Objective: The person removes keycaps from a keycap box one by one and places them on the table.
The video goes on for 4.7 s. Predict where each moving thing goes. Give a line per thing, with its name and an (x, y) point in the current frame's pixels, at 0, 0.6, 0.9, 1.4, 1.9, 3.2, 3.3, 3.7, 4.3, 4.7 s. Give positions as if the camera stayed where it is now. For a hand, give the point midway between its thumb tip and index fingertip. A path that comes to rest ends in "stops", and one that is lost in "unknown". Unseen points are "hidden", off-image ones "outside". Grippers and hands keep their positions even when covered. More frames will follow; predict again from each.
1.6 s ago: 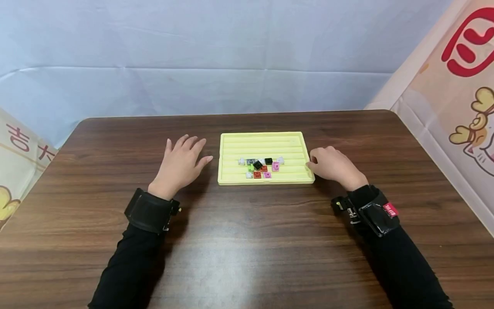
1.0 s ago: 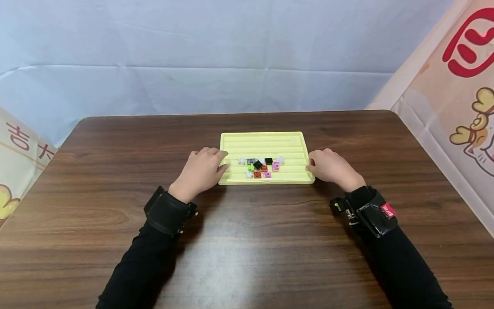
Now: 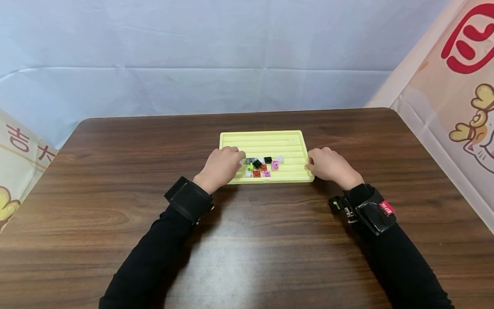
white keycap: (243, 161) hidden hidden hidden (233, 178) (225, 191) (225, 191) (225, 190) (224, 186) (223, 186)
left hand: (248, 163) (246, 159) (245, 159) (239, 166) (240, 179) (230, 191) (231, 191) (233, 191) (230, 186) (230, 185)

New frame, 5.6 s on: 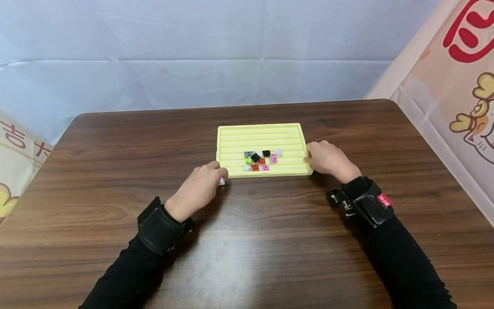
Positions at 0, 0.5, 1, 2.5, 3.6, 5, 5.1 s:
left hand: (228, 180) (226, 177) (235, 175) (254, 171) (254, 165) (243, 172) (243, 176)

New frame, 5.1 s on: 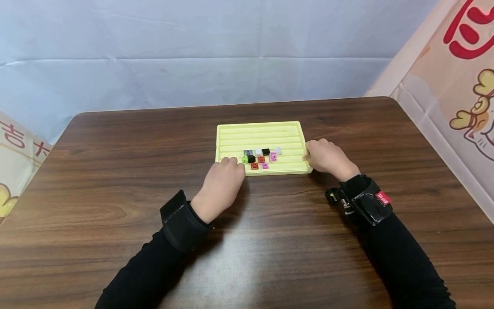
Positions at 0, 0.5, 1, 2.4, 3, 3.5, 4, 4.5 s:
left hand: (243, 175) (244, 187) (246, 188) (243, 182) (240, 181) (238, 180) (235, 178) (233, 176)

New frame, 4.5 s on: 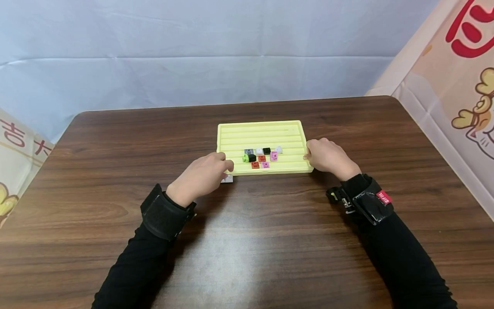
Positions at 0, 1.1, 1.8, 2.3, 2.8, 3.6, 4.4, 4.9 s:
green keycap: (245, 158) (245, 158) (245, 158) hidden hidden hidden hidden (256, 181)
left hand: (234, 175) (243, 164) (252, 159) (253, 157) (251, 157) (249, 161) (251, 171) (260, 181)

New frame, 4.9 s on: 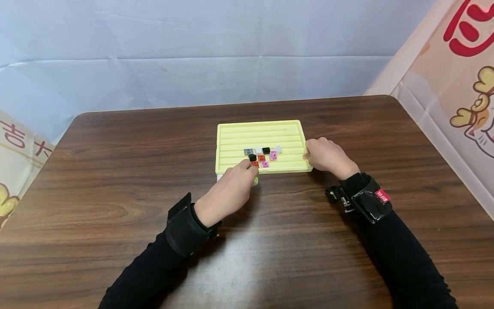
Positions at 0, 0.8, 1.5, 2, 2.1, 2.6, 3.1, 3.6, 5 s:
green keycap: (255, 180) (251, 193) (247, 194) (247, 193) (247, 193) (247, 193) (246, 187) (244, 182) (238, 178)
left hand: (260, 180) (255, 191) (247, 193) (254, 189) (254, 190) (253, 190) (252, 185) (251, 180) (243, 176)

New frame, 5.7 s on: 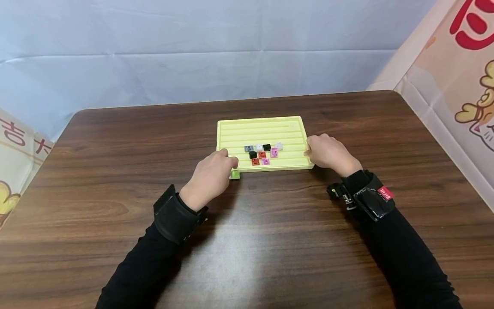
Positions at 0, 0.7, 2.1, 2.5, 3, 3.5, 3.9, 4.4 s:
left hand: (237, 171) (232, 170) (255, 164) (260, 160) stops

